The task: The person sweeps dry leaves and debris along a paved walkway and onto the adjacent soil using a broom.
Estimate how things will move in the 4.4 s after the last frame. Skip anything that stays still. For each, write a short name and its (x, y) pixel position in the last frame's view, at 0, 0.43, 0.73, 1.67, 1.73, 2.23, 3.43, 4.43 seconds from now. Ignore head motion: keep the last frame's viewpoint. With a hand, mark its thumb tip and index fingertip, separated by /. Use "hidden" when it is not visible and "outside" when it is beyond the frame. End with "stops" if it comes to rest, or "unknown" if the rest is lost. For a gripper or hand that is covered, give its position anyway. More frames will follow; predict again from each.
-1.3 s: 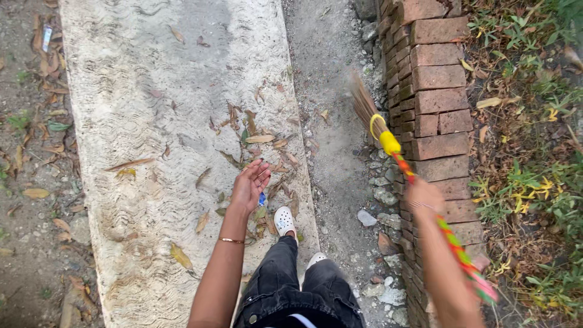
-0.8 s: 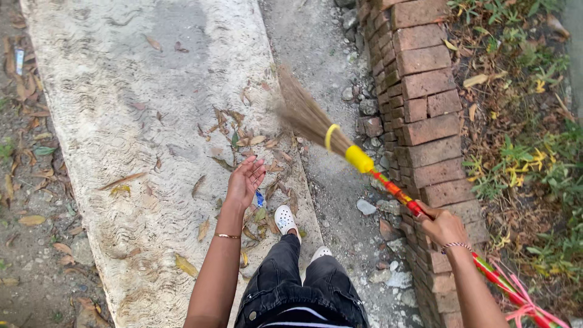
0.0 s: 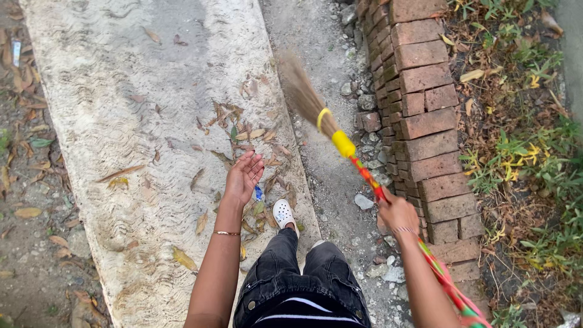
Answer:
grass broom with red and yellow handle: (353, 158) (258, 184) (270, 143) (330, 9) (314, 24) (219, 18) outside (140, 74)
pile of dry leaves: (248, 164) (243, 175) (225, 192) (225, 192) (225, 192) (225, 192) (225, 192) (167, 162)
left hand: (248, 159)/(252, 153) (214, 173)/(217, 165) (195, 168)/(197, 159) (171, 42)/(172, 39) (166, 46)/(167, 43) (129, 52)/(129, 47) outside (155, 96)/(152, 103)
right hand: (380, 200)/(383, 190) (287, 201)/(287, 194) (307, 167)/(310, 161) (357, 24)/(361, 25) (338, 38)/(344, 38) (264, 18)/(262, 15) outside (122, 15)/(125, 28)

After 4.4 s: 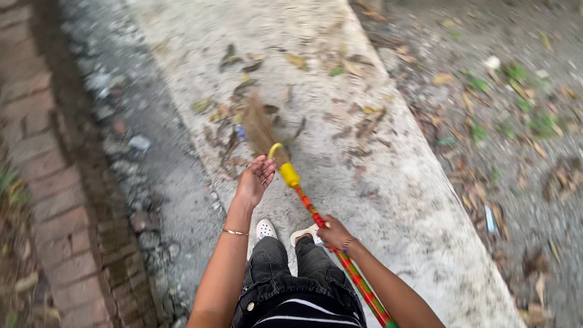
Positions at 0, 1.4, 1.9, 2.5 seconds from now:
grass broom with red and yellow handle: (297, 188) (213, 174) (261, 127) (232, 113)
pile of dry leaves: (244, 109) (196, 101) (243, 61) (248, 21)
left hand: (260, 163)/(264, 157) (147, 204)/(150, 196) (142, 182)/(145, 176) (134, 98)/(137, 95)
right hand: (316, 234)/(317, 226) (229, 192)/(229, 192) (258, 170)/(265, 160) (242, 137)/(243, 138)

